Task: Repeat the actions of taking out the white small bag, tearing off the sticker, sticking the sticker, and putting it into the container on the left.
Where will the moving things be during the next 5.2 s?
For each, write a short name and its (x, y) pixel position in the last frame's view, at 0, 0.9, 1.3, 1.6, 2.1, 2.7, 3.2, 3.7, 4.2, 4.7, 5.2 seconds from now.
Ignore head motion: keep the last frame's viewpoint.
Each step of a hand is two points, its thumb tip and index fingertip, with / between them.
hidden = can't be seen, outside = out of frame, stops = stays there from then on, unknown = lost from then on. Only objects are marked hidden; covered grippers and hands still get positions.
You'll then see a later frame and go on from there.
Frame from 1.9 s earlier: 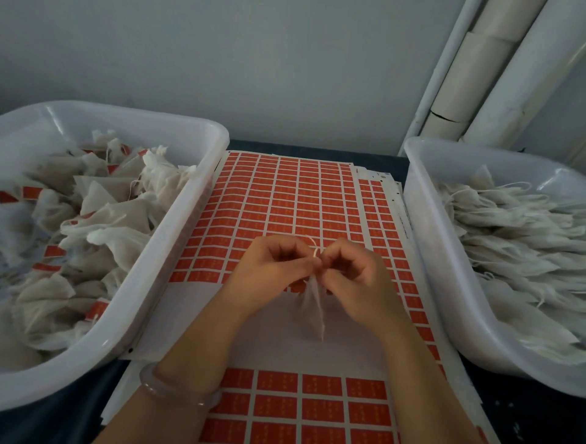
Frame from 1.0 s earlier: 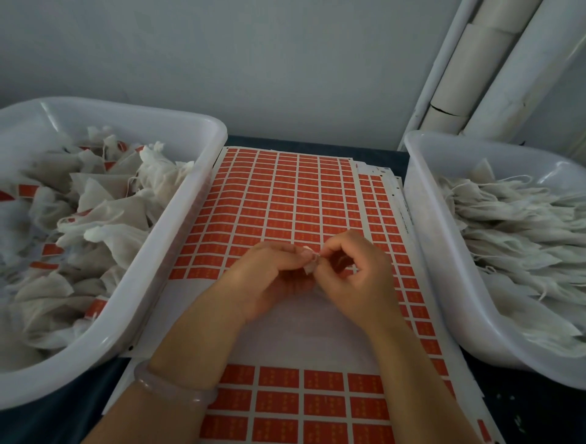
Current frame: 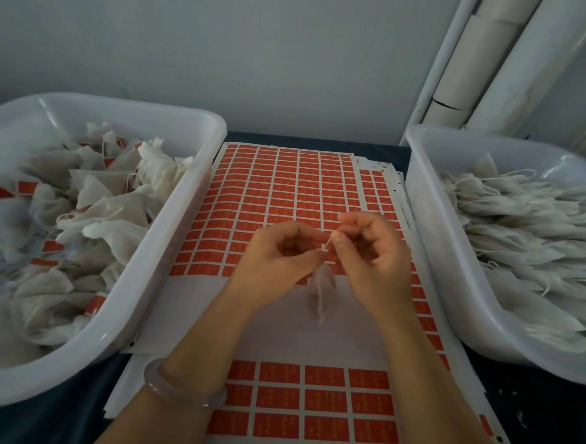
small white drawstring bag: (321, 289) (271, 237) (266, 227) (266, 227) (266, 227) (266, 227) (266, 227) (270, 229) (273, 230) (304, 262) (296, 284)
red sticker label: hidden (290, 279) hidden hidden hidden (301, 261) (279, 226) (288, 230) (319, 238) (320, 232) (334, 227)
sheet of red stickers: (275, 229) (275, 229) (283, 233) (285, 229) (289, 230) (293, 230) (288, 235) stops
left hand: (324, 252)/(332, 244) (254, 210)/(242, 192) (317, 286)/(307, 252) (318, 275)/(308, 249) (315, 270)/(312, 254) (305, 260)/(310, 254) (299, 234)/(286, 221) (298, 226)/(294, 219) (261, 221)/(241, 213) (303, 236)/(309, 225) (298, 248)/(291, 234)
right hand: (329, 232)/(336, 223) (357, 224)/(379, 215) (355, 242)/(337, 235) (353, 271)/(350, 249) (348, 256)/(349, 246) (338, 267)/(338, 245) (366, 217)/(396, 195) (329, 223)/(307, 250) (323, 238)/(324, 233) (329, 229)/(325, 230) (338, 225)/(338, 224)

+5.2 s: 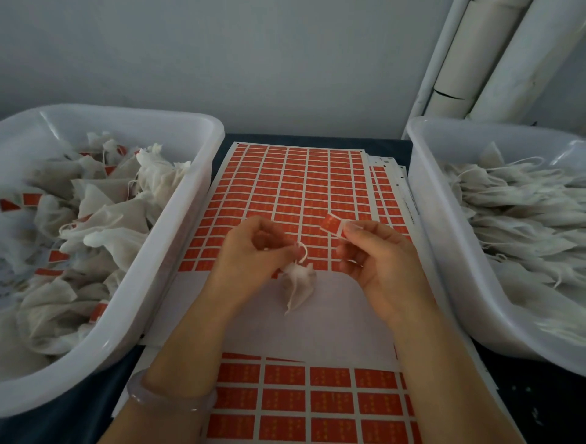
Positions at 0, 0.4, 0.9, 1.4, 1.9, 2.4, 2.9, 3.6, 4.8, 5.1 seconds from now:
small white drawstring bag: (299, 285) (297, 291) (312, 296) (321, 308) (319, 306) (318, 300) (316, 299) (273, 263) hidden hidden
red sticker label: (334, 225) (334, 225) (315, 246) (314, 249) (319, 243) (321, 238) (321, 235) (262, 220) hidden hidden
left hand: (300, 248)/(292, 234) (290, 261)/(294, 253) (311, 263)/(323, 231) (316, 269)/(333, 228) (322, 249)/(325, 224) (318, 239)/(325, 227) (317, 238)/(325, 235) (258, 201)/(269, 199) (512, 272)/(508, 261) (524, 259)/(527, 257)
right hand: (339, 223)/(338, 222) (339, 222)/(341, 220) (316, 246)/(320, 245) (315, 245)/(316, 238) (319, 240)/(325, 228) (319, 236)/(314, 222) (330, 235)/(328, 228) (263, 259)/(265, 251) (519, 261)/(526, 260) (550, 297)/(544, 272)

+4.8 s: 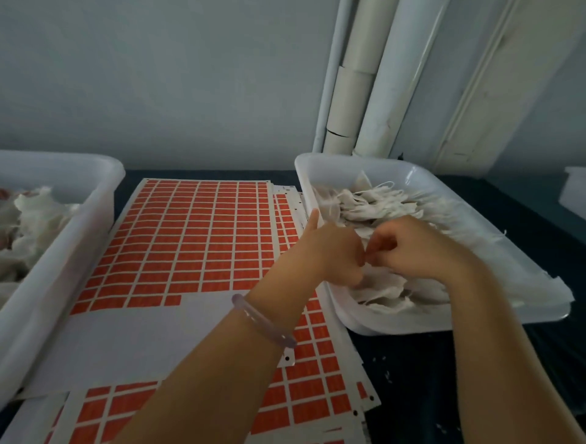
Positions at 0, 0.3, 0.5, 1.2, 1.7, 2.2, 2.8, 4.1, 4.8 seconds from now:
small white drawstring bag: (374, 273) (373, 277) (364, 227) (214, 278) (215, 275) (210, 282) (222, 298) (194, 274) (199, 266)
left hand: (362, 270)/(364, 262) (367, 259)/(372, 257) (379, 250)/(371, 220) (205, 250)/(216, 252) (215, 254)/(222, 271) (211, 264)/(218, 250) (208, 279)/(208, 268) (204, 254)/(210, 260) (197, 253)/(199, 262)
right hand: (362, 261)/(364, 260) (382, 284)/(375, 267) (367, 209)/(365, 205) (211, 251)/(208, 237) (214, 250)/(219, 243) (207, 258)/(210, 257) (206, 271)/(210, 283) (197, 285)/(202, 286) (196, 285)/(199, 284)

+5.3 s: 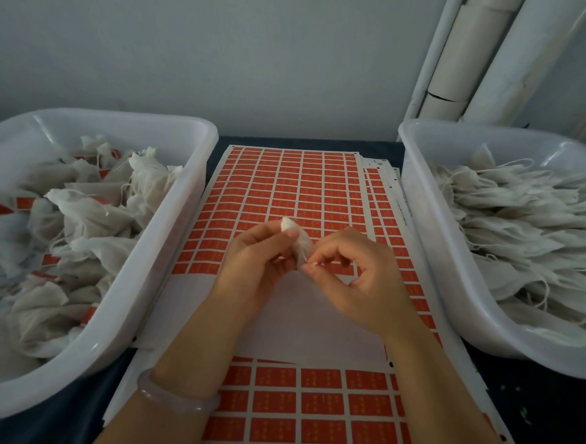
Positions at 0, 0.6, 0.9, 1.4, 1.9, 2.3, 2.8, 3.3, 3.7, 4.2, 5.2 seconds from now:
small white drawstring bag: (299, 240) (315, 270) (316, 285) (304, 277) (302, 279) (310, 279) (311, 278) (310, 275) (305, 274) (308, 277) (323, 288)
left hand: (299, 235)/(309, 235) (313, 236)/(319, 253) (329, 258)/(320, 260) (314, 237)/(318, 244) (314, 249)/(311, 251) (315, 253)/(319, 246) (305, 241)/(327, 255) (306, 251)/(317, 253) (308, 249)/(313, 250) (308, 247)/(316, 250) (313, 244)/(318, 246)
right hand: (303, 262)/(305, 263) (317, 237)/(327, 238) (317, 237)/(322, 238) (312, 247)/(299, 236) (307, 253)/(310, 258) (318, 250)/(316, 255) (316, 248)/(311, 240) (308, 247)/(315, 236) (316, 245)/(318, 228) (308, 244)/(315, 230) (307, 256)/(303, 248)

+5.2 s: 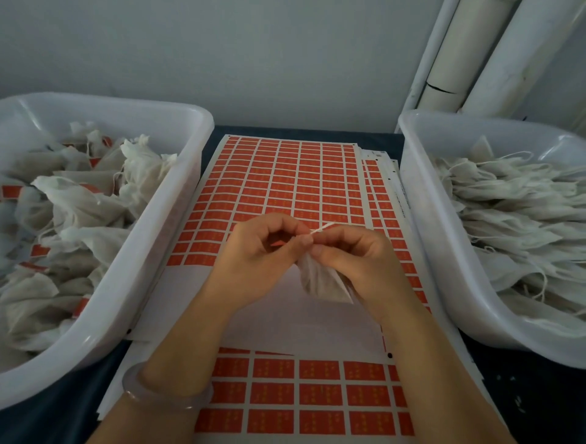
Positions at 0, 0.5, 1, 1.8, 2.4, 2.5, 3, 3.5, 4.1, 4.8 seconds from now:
small white drawstring bag: (322, 279) (317, 275) (312, 263) (309, 262) (296, 275) (305, 255) (297, 269) (290, 282) (286, 278) (339, 230)
left hand: (313, 235)/(318, 237) (309, 242)/(317, 236) (303, 234)/(309, 240) (302, 233)/(314, 241) (321, 240)/(310, 242) (323, 251)/(321, 227) (305, 237)/(308, 247) (296, 256)/(289, 263) (297, 255)/(293, 267) (298, 277)/(288, 229)
right hand: (306, 247)/(302, 238) (314, 247)/(310, 249) (309, 241)/(310, 240) (310, 232)/(309, 230) (315, 234)/(313, 239) (318, 227)/(314, 237) (321, 225)/(310, 237) (317, 229)/(308, 243) (321, 226)/(315, 238) (346, 208)/(345, 216)

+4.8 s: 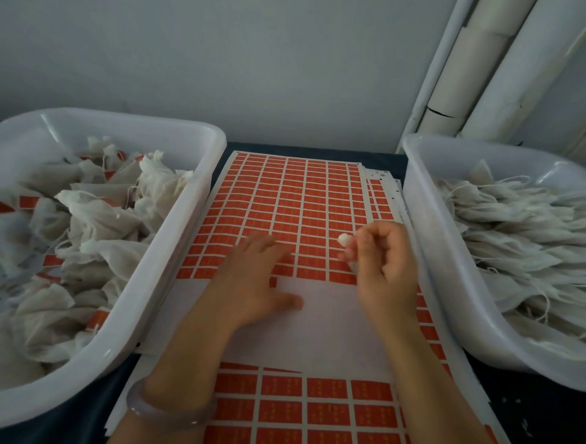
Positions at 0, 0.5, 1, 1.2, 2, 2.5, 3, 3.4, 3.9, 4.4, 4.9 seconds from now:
small white drawstring bag: (350, 249) (361, 262) (388, 263) (374, 246) stops
sheet of red stickers: (284, 241) (303, 246) (305, 248) (305, 248) (293, 246) (293, 247) (292, 242) (295, 243) (303, 247) (300, 245) (298, 244)
left hand: (306, 293)/(295, 245) (320, 294)/(308, 247) (304, 291)/(307, 262) (303, 295)/(309, 266) (301, 286)/(301, 253) (297, 279)/(296, 253) (300, 284)/(304, 265) (302, 278)/(305, 268) (307, 284)/(309, 275) (304, 284)/(306, 275) (303, 277)/(302, 273)
right hand: (356, 227)/(355, 235) (335, 251)/(346, 238) (323, 263)/(330, 250) (320, 269)/(324, 254) (366, 293)/(402, 268) (366, 298)/(355, 276) (320, 296)/(314, 271) (326, 301)/(313, 287) (309, 293)/(303, 281) (307, 293)/(307, 285) (306, 297)/(304, 289)

